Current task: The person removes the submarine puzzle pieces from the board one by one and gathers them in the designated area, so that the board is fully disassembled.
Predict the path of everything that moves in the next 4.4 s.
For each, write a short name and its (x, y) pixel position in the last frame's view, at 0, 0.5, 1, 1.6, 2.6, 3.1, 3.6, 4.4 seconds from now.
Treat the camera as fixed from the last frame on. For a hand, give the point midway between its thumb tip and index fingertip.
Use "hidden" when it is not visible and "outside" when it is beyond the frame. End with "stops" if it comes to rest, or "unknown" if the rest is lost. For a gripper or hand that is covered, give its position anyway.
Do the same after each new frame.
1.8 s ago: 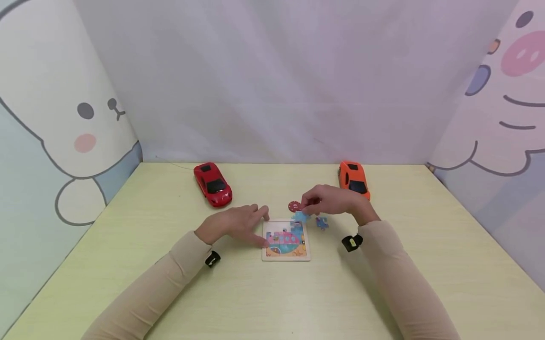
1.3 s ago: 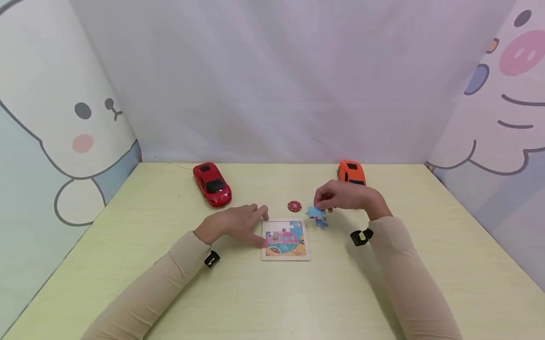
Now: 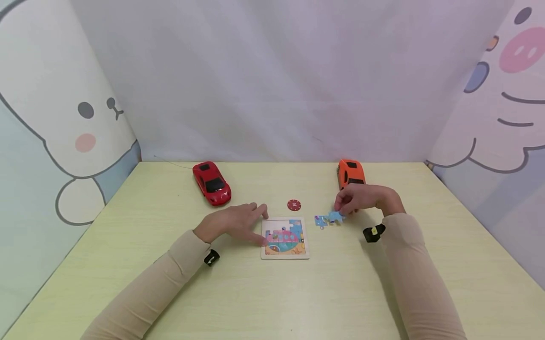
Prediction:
right hand: (342, 215) (346, 217) (348, 218) (348, 218) (327, 216) (313, 224) (302, 228) (299, 234)

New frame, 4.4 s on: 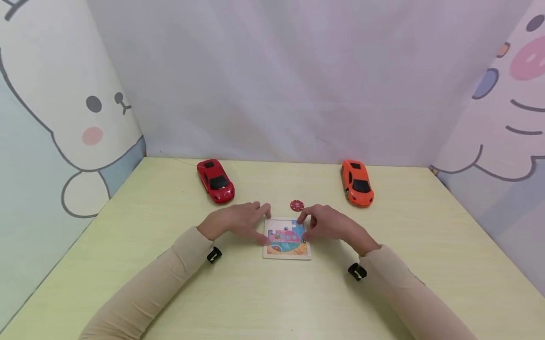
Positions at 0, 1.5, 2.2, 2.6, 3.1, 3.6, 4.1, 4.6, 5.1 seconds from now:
light blue corner puzzle piece: (298, 227) (298, 226) (298, 225) (297, 224) (298, 223) (301, 222) (311, 217) (326, 209) (337, 208)
right hand: (301, 234) (302, 231) (301, 229) (301, 225) (301, 222) (304, 218) (315, 213) (330, 208) (341, 206)

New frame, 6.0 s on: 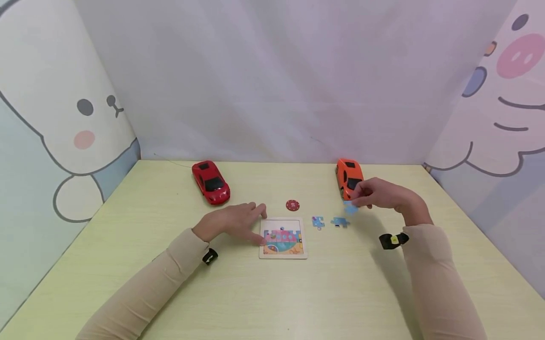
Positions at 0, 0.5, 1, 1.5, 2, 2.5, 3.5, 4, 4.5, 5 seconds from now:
light blue corner puzzle piece: (351, 207) (359, 211) (362, 216) (364, 220) stops
right hand: (357, 205) (364, 209) (367, 214) (369, 217) (368, 220) (367, 220) (364, 217) (359, 215) (354, 215) (352, 214)

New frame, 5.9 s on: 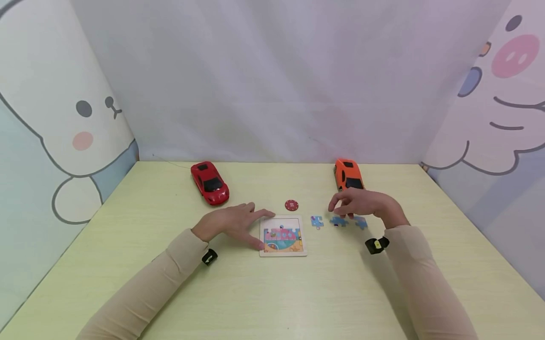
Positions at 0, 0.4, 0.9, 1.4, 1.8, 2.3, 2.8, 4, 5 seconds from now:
pink and blue edge puzzle piece: (271, 234) (271, 234) (271, 234) (271, 234) (271, 234) (271, 234) (271, 234) (271, 233) (279, 222)
right hand: (336, 215) (326, 217) (307, 221) (289, 228) (281, 233) (277, 238) (276, 240) (276, 235) (286, 223)

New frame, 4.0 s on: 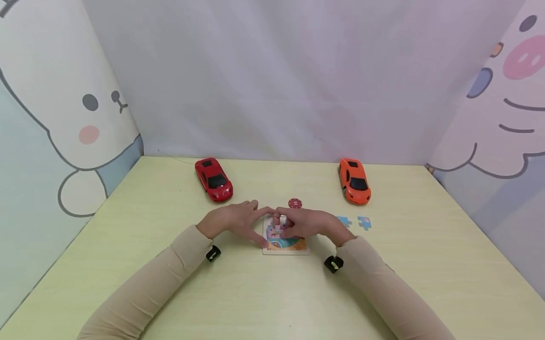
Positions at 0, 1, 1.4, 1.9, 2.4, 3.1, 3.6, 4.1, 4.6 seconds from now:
pink and blue edge puzzle piece: (274, 231) (283, 221) (293, 214) (306, 221) (317, 231) (324, 240) stops
right hand: (279, 233) (289, 221) (301, 216) (313, 222) (323, 228) (328, 237) stops

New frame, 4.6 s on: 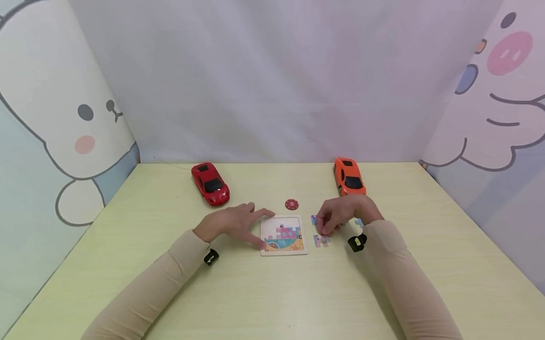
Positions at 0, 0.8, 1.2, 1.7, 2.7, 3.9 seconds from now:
right hand: (325, 237) (323, 235) (315, 230) (303, 230) (288, 235) (286, 236)

